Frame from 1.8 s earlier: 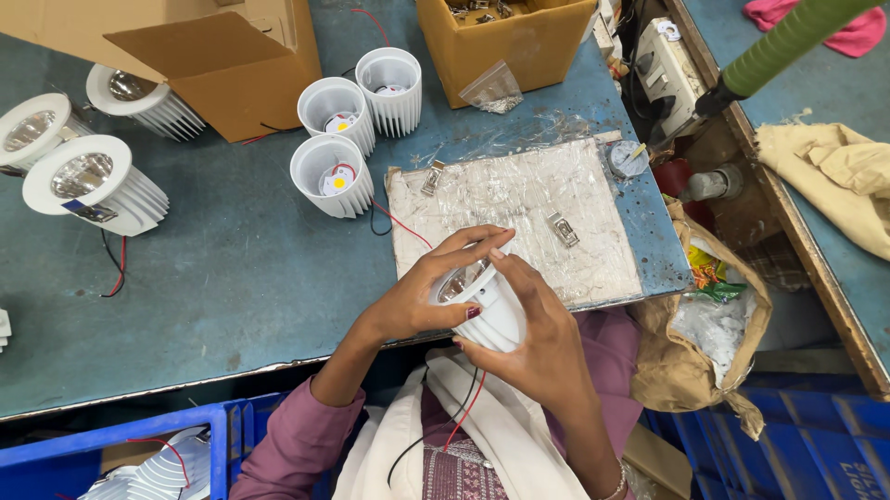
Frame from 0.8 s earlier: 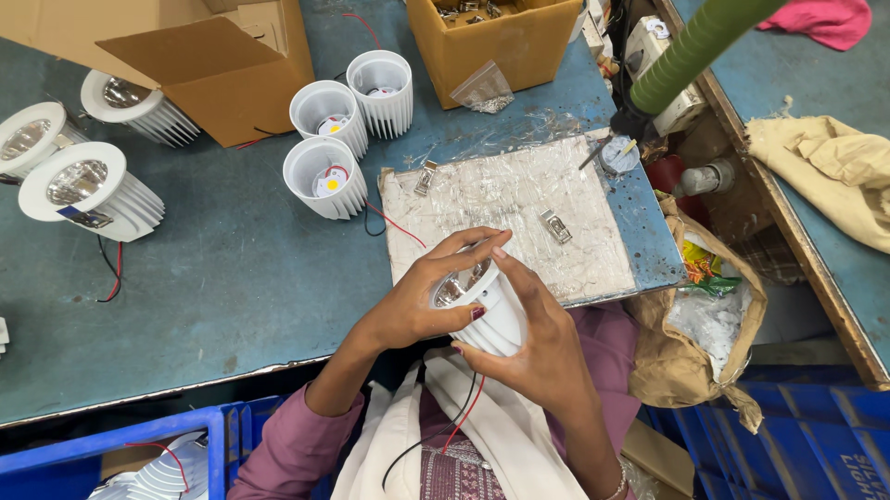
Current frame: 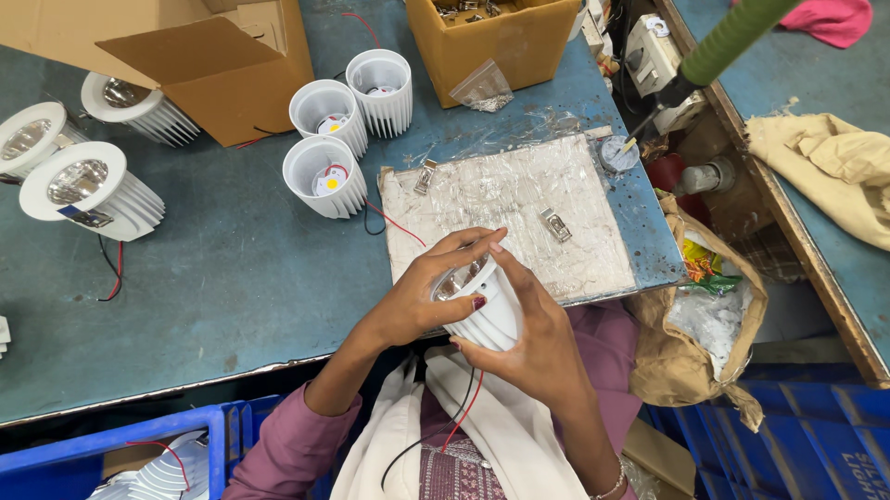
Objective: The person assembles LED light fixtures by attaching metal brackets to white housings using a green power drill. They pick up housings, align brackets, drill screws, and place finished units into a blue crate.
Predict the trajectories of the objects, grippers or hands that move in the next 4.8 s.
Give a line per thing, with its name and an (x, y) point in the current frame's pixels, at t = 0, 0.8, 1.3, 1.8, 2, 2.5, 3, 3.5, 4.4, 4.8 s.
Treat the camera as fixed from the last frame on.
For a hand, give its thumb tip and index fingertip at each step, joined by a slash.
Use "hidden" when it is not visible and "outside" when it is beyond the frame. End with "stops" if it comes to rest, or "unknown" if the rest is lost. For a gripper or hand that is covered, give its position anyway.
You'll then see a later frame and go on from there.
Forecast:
white ribbed LED light housing: (481, 301) (479, 298) (466, 262) (462, 256) (461, 257) (468, 260) stops
left hand: (479, 309)/(502, 235) (474, 294)/(497, 238) (473, 335)/(457, 227) (486, 298)/(451, 221) (484, 296)/(450, 222) (483, 303)/(450, 220) stops
right hand: (458, 347)/(497, 244) (454, 335)/(495, 246) (449, 286)/(488, 209) (447, 277)/(483, 205) (447, 281)/(483, 205) (543, 242)/(551, 220) (559, 239)/(552, 224) (546, 232)/(547, 222) (544, 232)/(547, 221) (553, 232)/(551, 225)

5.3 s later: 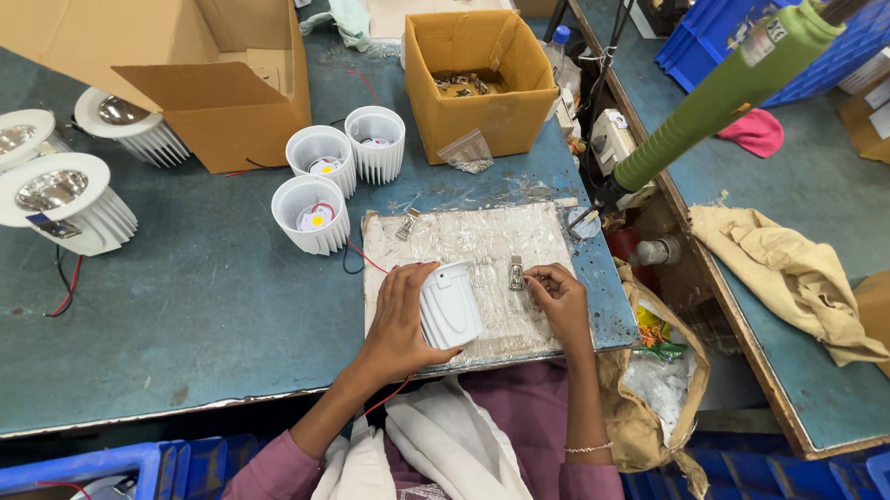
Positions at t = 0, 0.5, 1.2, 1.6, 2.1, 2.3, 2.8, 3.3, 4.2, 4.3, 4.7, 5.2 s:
green power drill: (709, 108) (709, 108) (709, 108) (709, 108) (709, 108) (709, 108) (709, 108) (709, 108) (709, 108) (709, 108) (709, 108) (710, 166)
right hand: (526, 281)/(526, 277) (530, 278)/(529, 274) (525, 283)/(524, 277) (523, 279)/(522, 273) (519, 273)/(513, 268) (485, 278)/(479, 274) (472, 273)/(468, 276) (475, 272)/(472, 277) (463, 283)/(465, 270) (468, 283)/(473, 266) (699, 128)/(743, 93) (791, 200)/(648, 192)

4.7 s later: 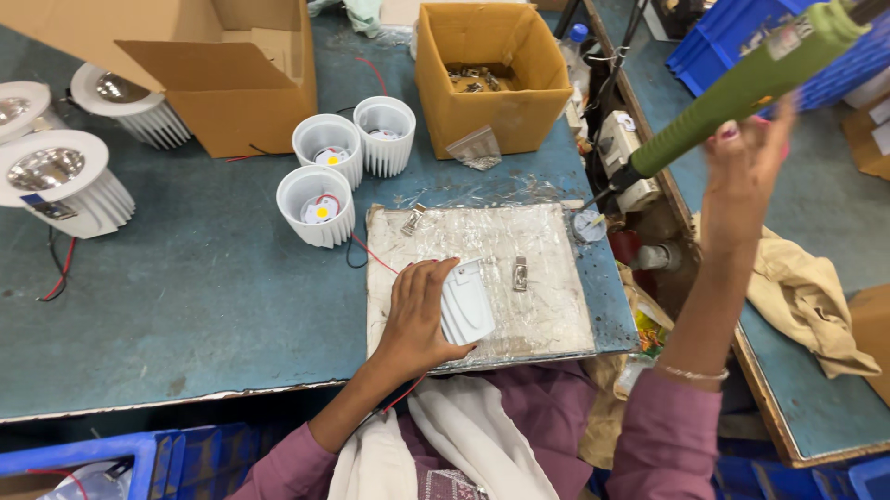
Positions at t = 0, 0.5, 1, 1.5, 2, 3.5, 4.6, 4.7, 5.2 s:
white ribbed LED light housing: (463, 303) (464, 299) (463, 299) (464, 299) (464, 298) (483, 309) (473, 309) stops
green power drill: (730, 97) (735, 172) (704, 215) (680, 202) (669, 175) (664, 106) stops
left hand: (472, 340)/(452, 260) (475, 336)/(455, 255) (476, 335)/(456, 256) (477, 333)/(455, 255) (477, 333)/(455, 253) (480, 374)/(471, 256) (480, 351)/(474, 267) stops
right hand: (719, 132)/(766, 98) (815, 212)/(666, 195) (784, 290)/(629, 225) (742, 263)/(604, 213) (732, 226)/(601, 198) (500, 317)/(513, 258) (484, 353)/(493, 256) (485, 349)/(492, 255) (488, 340)/(491, 258)

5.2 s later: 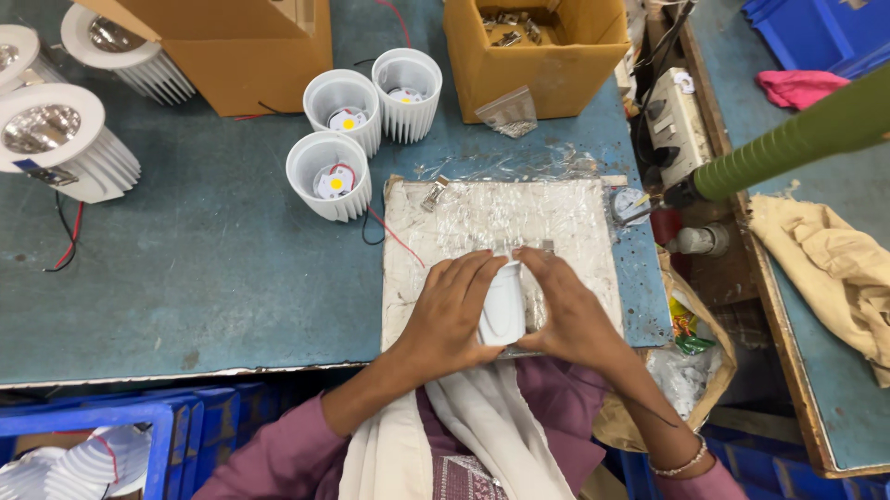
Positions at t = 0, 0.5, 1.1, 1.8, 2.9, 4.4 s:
white ribbed LED light housing: (498, 301) (493, 304) (496, 302) (470, 316) (484, 305) (496, 307)
small metal spring bracket: (547, 251) (547, 251) (548, 263) (498, 361) (497, 289) (537, 273)
left hand: (502, 347)/(501, 258) (505, 343)/(494, 257) (506, 342)/(493, 258) (500, 381)/(470, 324) (512, 338)/(479, 257) (495, 267)/(510, 261)
right hand: (511, 338)/(520, 251) (559, 280)/(574, 249) (545, 288)/(554, 275) (495, 379)/(513, 357) (493, 310)/(510, 290) (529, 290)/(544, 282)

